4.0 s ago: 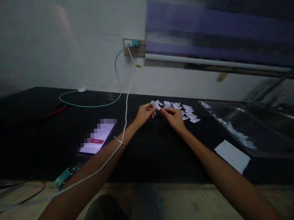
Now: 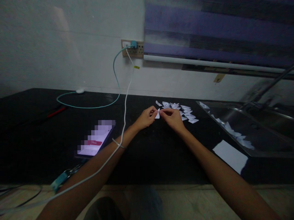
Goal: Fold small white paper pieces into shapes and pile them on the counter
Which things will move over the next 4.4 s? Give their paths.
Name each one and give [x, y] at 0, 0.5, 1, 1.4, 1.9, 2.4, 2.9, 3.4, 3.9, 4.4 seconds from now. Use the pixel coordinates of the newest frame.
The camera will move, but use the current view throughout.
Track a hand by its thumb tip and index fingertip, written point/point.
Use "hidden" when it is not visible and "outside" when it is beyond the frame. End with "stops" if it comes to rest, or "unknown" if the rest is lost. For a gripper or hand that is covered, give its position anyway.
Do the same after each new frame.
left hand: [159, 112]/[156, 115] [161, 113]/[156, 118] [160, 110]/[155, 118] [159, 113]/[156, 118] [159, 114]/[159, 117] [161, 119]/[161, 120] [157, 107]/[158, 121] [160, 110]/[157, 122] [160, 112]/[156, 122] [159, 117]/[154, 125]
right hand: [159, 112]/[158, 113] [164, 110]/[165, 112] [164, 108]/[166, 111] [162, 110]/[164, 112] [158, 110]/[160, 113] [163, 115]/[163, 119] [159, 118]/[160, 122] [157, 115]/[159, 119] [159, 115]/[161, 119] [159, 113]/[160, 118]

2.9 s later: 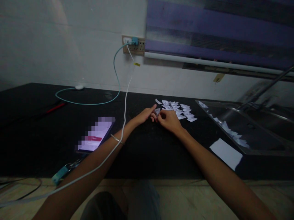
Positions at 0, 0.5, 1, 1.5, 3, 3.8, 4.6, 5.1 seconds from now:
left hand: [157, 105]/[158, 119] [160, 108]/[157, 119] [160, 110]/[155, 120] [159, 114]/[153, 123] [157, 112]/[157, 109] [157, 111]/[156, 109] [157, 112]/[158, 111] [157, 114]/[157, 114]
right hand: [158, 116]/[159, 120] [157, 113]/[158, 117] [159, 113]/[160, 117] [158, 111]/[160, 116] [159, 110]/[157, 109] [159, 111]/[159, 112] [159, 111]/[158, 112] [158, 113]/[157, 114]

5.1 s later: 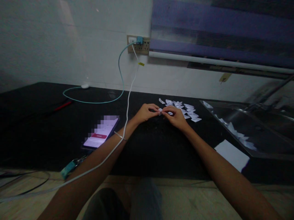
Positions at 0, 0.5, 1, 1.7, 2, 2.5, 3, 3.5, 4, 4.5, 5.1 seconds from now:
left hand: [161, 114]/[161, 113] [160, 109]/[161, 109] [161, 110]/[161, 111] [165, 112]/[165, 112] [163, 111]/[164, 113] [164, 111]/[164, 112] [164, 110]/[163, 113] [162, 108]/[163, 108] [161, 109]/[162, 107] [162, 109]/[162, 106] [157, 106]/[159, 107]
right hand: [162, 113]/[161, 114] [163, 112]/[160, 112] [161, 114]/[158, 113] [161, 110]/[165, 110] [161, 111]/[165, 109] [162, 111]/[165, 109] [163, 109]/[163, 108] [165, 107]/[163, 108] [165, 108]/[165, 106] [164, 109]/[166, 106] [167, 106]/[167, 105]

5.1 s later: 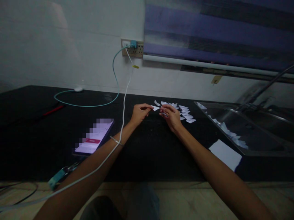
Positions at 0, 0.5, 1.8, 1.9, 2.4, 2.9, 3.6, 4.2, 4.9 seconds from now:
small folded white paper: [155, 108] [158, 111] [153, 111] [152, 113] [151, 116] [152, 117] stops
left hand: [152, 108]/[153, 109] [157, 109]/[155, 109] [152, 102]/[155, 118] [152, 102]/[154, 118] [153, 104]/[151, 121] [154, 105]/[151, 122] [155, 106]/[153, 123] [155, 107]/[151, 123] [157, 108]/[154, 122]
right hand: [161, 108]/[162, 107] [157, 109]/[158, 111] [156, 111]/[154, 112] [154, 112]/[153, 113] [151, 115]/[151, 115] [153, 117]/[152, 117] [153, 117]/[153, 117] [154, 117]/[151, 118] [154, 118]/[155, 119]

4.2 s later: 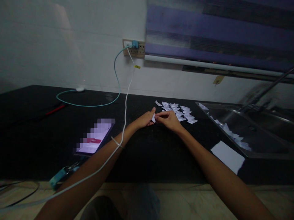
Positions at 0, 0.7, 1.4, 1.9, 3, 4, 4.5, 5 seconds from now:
small folded white paper: [153, 119] [155, 119] [157, 114] [157, 115] [156, 115] [155, 117] [156, 116] [158, 110]
left hand: [156, 107]/[152, 124] [158, 109]/[155, 123] [161, 110]/[156, 117] [158, 107]/[156, 122] [157, 110]/[158, 123] [157, 110]/[155, 128] [159, 112]/[155, 120] [157, 105]/[155, 114]
right hand: [155, 117]/[153, 118] [155, 118]/[156, 120] [158, 113]/[158, 114] [159, 116]/[158, 116] [157, 116]/[159, 119] [157, 116]/[158, 120] [155, 115]/[157, 118] [161, 109]/[161, 111]

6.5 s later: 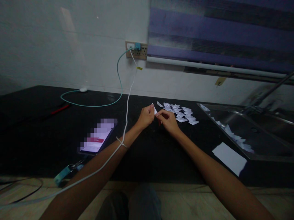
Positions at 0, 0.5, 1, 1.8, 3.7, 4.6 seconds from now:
small folded white paper: [154, 110] [156, 112] [158, 114] [159, 114] [155, 105] [155, 105]
left hand: [155, 102]/[154, 114] [156, 105]/[158, 117] [159, 109]/[162, 115] [159, 109]/[161, 114] [159, 115]/[159, 121] [160, 115]/[159, 122]
right hand: [155, 114]/[156, 118] [159, 117]/[160, 119] [159, 115]/[157, 115] [161, 114]/[160, 117] [232, 169]/[223, 159] [238, 162]/[235, 165]

